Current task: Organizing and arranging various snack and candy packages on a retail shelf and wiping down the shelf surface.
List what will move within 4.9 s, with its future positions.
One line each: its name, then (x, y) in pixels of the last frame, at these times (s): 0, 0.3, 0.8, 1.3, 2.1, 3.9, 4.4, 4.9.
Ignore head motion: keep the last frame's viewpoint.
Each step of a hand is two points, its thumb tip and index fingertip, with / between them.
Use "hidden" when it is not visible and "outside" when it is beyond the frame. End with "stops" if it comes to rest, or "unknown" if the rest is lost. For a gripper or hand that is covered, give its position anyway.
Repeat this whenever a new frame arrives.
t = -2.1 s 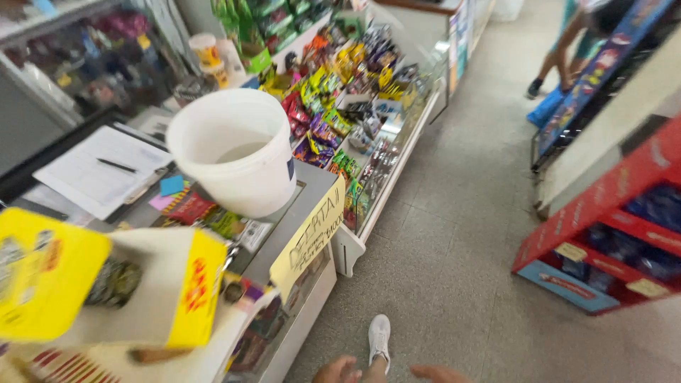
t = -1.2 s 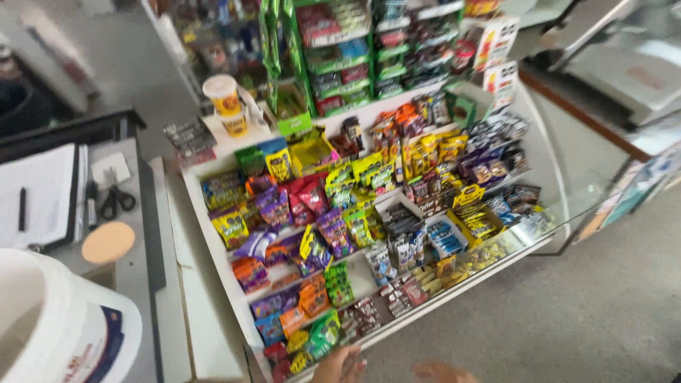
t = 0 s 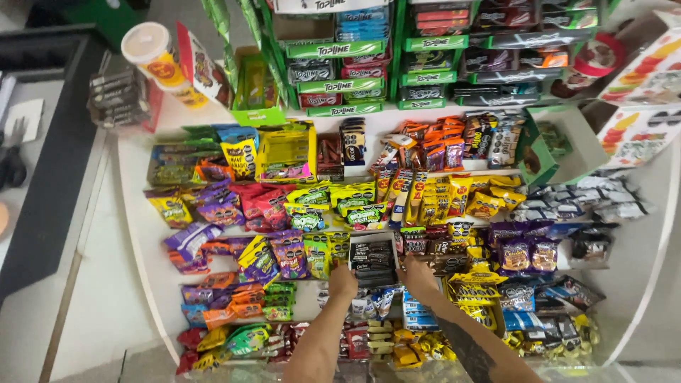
open box of black Cofler bars: (373, 260) (370, 263) (371, 275) (321, 322) outside (292, 354) (506, 340) (638, 379)
left hand: (356, 270)/(350, 277) (344, 277)/(342, 280) (351, 286)/(334, 278) (287, 330)/(280, 321) outside unknown
right hand: (398, 272)/(406, 269) (393, 274)/(401, 273) (397, 276)/(407, 281) (367, 315)/(363, 302) outside/(177, 379) outside/(328, 328) (558, 367)/(548, 343) outside

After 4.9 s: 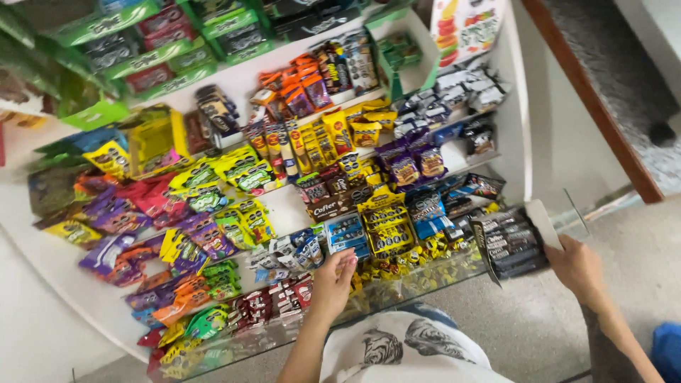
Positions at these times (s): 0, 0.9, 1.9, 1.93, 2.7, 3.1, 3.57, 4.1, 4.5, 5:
stack of pink and purple Cofler chocolate bars: (322, 187) (322, 187) (322, 183) (321, 183) (299, 177) (329, 202) (373, 256) (404, 281) (402, 283) (384, 275)
left hand: (356, 261)/(355, 252) (307, 203)/(290, 175) (321, 197)/(312, 176) (320, 196)/(311, 175) (290, 169)/(267, 143) (318, 179)/(314, 188) (361, 226)/(343, 219) (384, 259)/(378, 253) (384, 267)/(376, 254) (342, 249)/(338, 242)
right hand: (548, 249)/(554, 260) (337, 192)/(320, 167) (337, 187)/(326, 168) (338, 186)/(327, 168) (311, 158)/(314, 130) (319, 186)/(339, 152) (362, 250)/(374, 205) (400, 256)/(408, 241) (403, 257)/(404, 240) (377, 236)/(376, 228)

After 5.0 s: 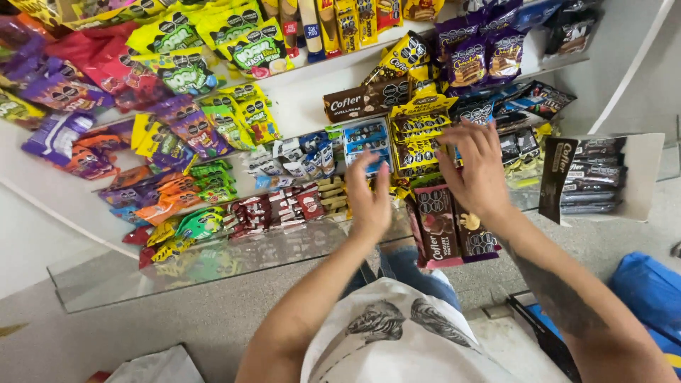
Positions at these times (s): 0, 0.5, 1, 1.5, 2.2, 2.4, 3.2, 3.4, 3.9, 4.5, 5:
large brown Cofler hazelnut bar: (365, 101) (366, 95) (373, 105) (361, 101) (374, 78) (417, 158) (479, 225) (477, 225) (472, 227) (475, 226) (481, 228)
yellow and black Cofler bar: (397, 61) (395, 54) (376, 78) hidden hidden hidden (437, 229) (435, 231) (428, 236) (428, 238) (439, 245)
left hand: (385, 162)/(379, 151) (378, 95)/(372, 72) (374, 102)/(372, 85) (370, 100)/(367, 72) (378, 82)/(359, 69) (433, 130)/(417, 124) (433, 207)/(424, 209) (431, 208)/(423, 208) (439, 206)/(438, 181) (452, 209)/(414, 170) (408, 79)/(402, 53)
right hand: (437, 151)/(438, 139) (407, 63)/(405, 36) (400, 74)/(407, 43) (428, 56)/(418, 46) (417, 71)/(424, 31) (440, 145)/(445, 89) (502, 212)/(514, 204) (499, 209)/(509, 201) (513, 211)/(514, 201) (508, 201)/(513, 163) (466, 76)/(460, 50)

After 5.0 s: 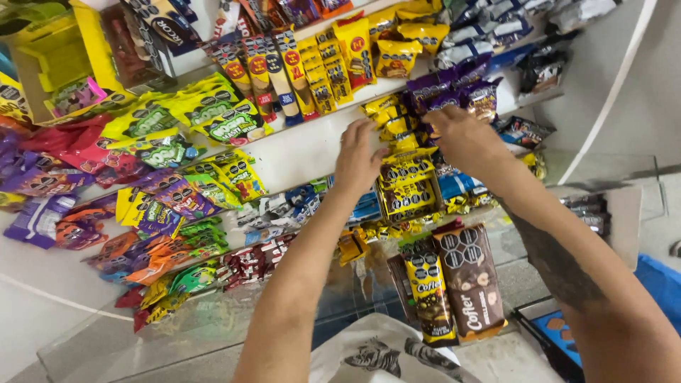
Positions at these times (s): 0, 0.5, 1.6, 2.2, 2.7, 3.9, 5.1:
bunch of small yellow chocolate packs: (394, 122) (389, 125) (389, 137) (372, 140) (350, 158) (384, 310) (410, 317)
left hand: (384, 150)/(376, 125) (379, 152)/(372, 101) (380, 149)/(373, 107) (372, 156)/(356, 109) (356, 185)/(317, 117) (391, 354)/(364, 288) (422, 180)/(389, 157)
right hand: (441, 144)/(431, 121) (409, 124)/(389, 100) (390, 123)/(380, 109) (383, 156)/(362, 113) (363, 186)/(329, 122) (398, 341)/(369, 291) (517, 154)/(506, 134)

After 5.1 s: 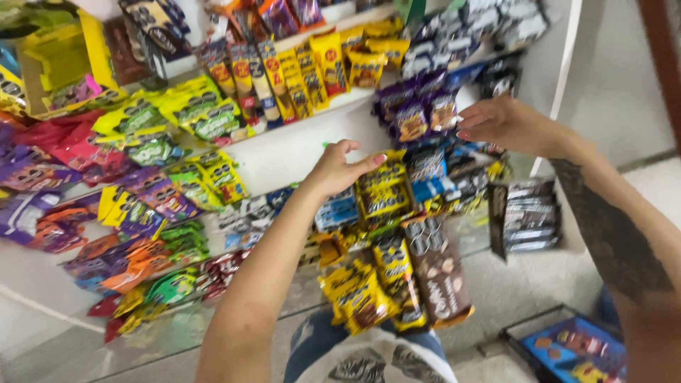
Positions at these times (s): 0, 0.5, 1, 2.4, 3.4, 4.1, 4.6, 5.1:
bunch of purple alfajor packs: (419, 109) (417, 103) (413, 114) (412, 115) (419, 114) (446, 109) (454, 114) (439, 109)
left hand: (383, 155)/(359, 145) (433, 119)/(389, 122) (430, 120)/(396, 127) (435, 96)/(382, 108) (434, 104)/(387, 103) (456, 100)/(401, 91) (467, 108)/(406, 93) (454, 127)/(379, 96)
right hand: (466, 134)/(458, 121) (443, 118)/(460, 94) (433, 126)/(429, 118) (428, 110)/(441, 82) (432, 103)/(439, 88) (455, 102)/(461, 83) (466, 111)/(471, 88) (450, 122)/(457, 89)

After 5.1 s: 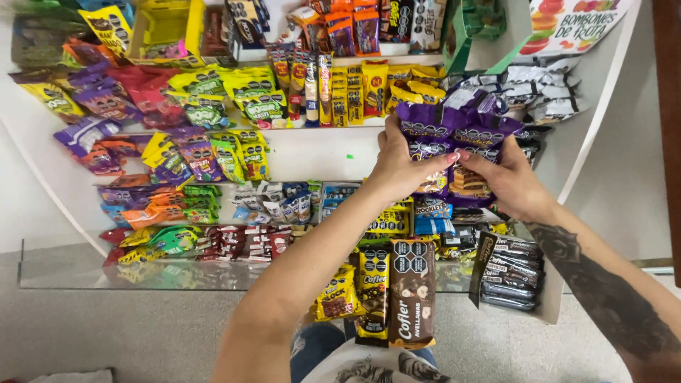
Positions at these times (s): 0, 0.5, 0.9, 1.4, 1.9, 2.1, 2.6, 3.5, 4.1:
bunch of purple alfajor packs: (453, 147) (243, 217) outside outside outside outside outside outside outside
left hand: (452, 155)/(402, 117) (236, 228)/(212, 171) outside outside outside outside outside outside outside
right hand: (455, 156)/(470, 133) (264, 209)/(295, 178) outside outside outside outside outside outside outside

